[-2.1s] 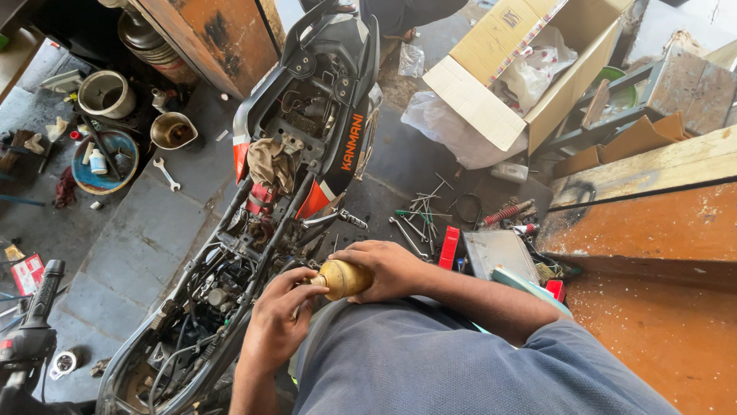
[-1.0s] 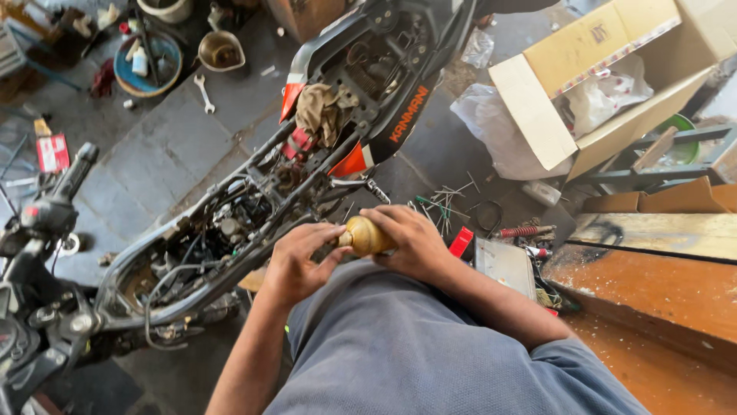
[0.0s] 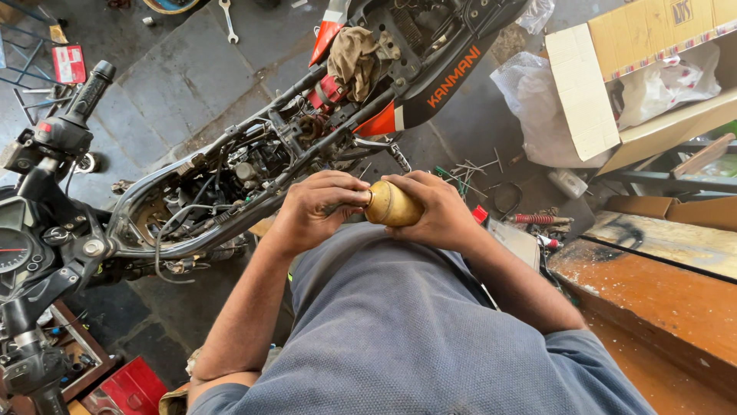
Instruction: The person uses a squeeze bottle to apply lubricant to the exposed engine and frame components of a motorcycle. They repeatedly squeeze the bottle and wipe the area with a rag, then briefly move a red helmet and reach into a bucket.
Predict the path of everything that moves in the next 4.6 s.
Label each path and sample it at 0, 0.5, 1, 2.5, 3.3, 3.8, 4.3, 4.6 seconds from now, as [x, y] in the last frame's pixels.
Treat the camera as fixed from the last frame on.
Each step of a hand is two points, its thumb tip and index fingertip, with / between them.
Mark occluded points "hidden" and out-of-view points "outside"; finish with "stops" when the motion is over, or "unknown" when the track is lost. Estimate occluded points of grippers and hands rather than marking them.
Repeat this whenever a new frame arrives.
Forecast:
yellowish oil squeeze bottle: [393, 204] [386, 196] [367, 202] [348, 203] [323, 230] [294, 219] [278, 234] [278, 236]
grey control cable: [181, 211] [181, 211] [181, 211] [181, 211] [181, 211] [181, 215] [198, 208] [199, 210]
left hand: [361, 212]/[367, 196] [354, 201]/[359, 172] [338, 215]/[342, 186] [294, 171]/[295, 145] [307, 215]/[294, 179] [206, 215]/[213, 216] [247, 205]/[252, 211] [251, 205]/[256, 212]
right hand: [389, 234]/[383, 178] [384, 222]/[377, 168] [370, 230]/[360, 173] [375, 232]/[375, 170] [341, 255]/[315, 213] [296, 238]/[291, 201] [275, 251]/[282, 221] [271, 252]/[286, 226]

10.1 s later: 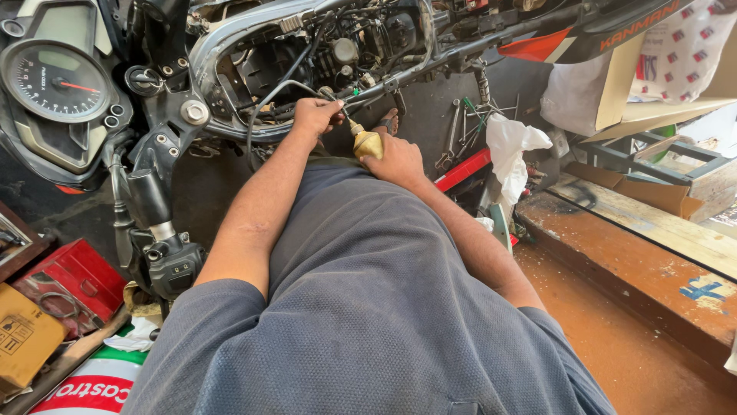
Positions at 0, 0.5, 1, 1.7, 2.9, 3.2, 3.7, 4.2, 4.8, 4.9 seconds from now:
right hand: [363, 159]/[378, 141] [363, 159]/[377, 142] [363, 160]/[378, 142] [364, 161]/[379, 145] [363, 159]/[379, 144] [363, 159]/[379, 142] [362, 157]/[377, 138] [353, 152]/[378, 136] [350, 144]/[369, 129] [350, 144]/[369, 126]

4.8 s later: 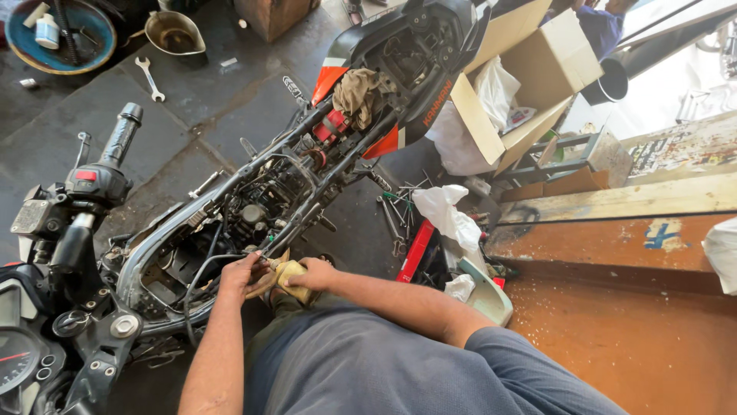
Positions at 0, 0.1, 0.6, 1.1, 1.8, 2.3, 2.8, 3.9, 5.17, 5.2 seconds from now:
right hand: [277, 285]/[293, 264] [277, 285]/[291, 262] [282, 286]/[297, 268] [281, 298]/[297, 286] [280, 299]/[298, 287] [283, 297]/[301, 282] [287, 296]/[303, 280] stops

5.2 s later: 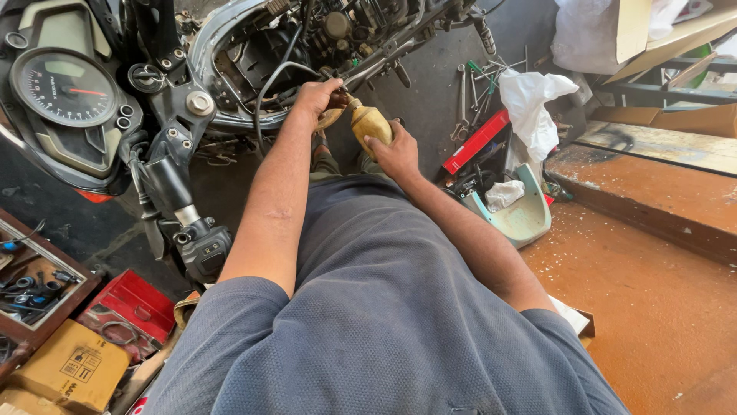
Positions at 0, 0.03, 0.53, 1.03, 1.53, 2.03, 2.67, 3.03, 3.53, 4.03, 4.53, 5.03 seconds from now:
yellowish oil squeeze bottle: [371, 127] [371, 127] [371, 127] [371, 126] [371, 126] [369, 128] [372, 143] [380, 148] [395, 144] [404, 141] [390, 104] [364, 131]
grey control cable: [286, 63] [286, 64] [286, 64] [286, 64] [285, 65] [285, 65] [282, 81] [280, 94] [277, 99] [276, 93] [278, 77] [283, 69]
left hand: [348, 72]/[351, 87] [347, 72]/[351, 87] [348, 72]/[351, 87] [347, 73]/[351, 88] [347, 73]/[352, 88] [347, 72]/[352, 87] [340, 89]/[347, 103] [333, 101]/[340, 115] [327, 107]/[333, 117] [326, 101]/[331, 111] [339, 71]/[346, 89] [342, 70]/[352, 83]
right hand: [364, 133]/[381, 120] [364, 133]/[381, 121] [364, 134]/[380, 121] [364, 133]/[381, 121] [363, 132]/[381, 121] [360, 136]/[380, 122] [374, 160]/[370, 122] [392, 163]/[374, 134] [407, 150]/[379, 128] [416, 152]/[388, 127] [391, 125]/[392, 86] [352, 145]/[371, 118]

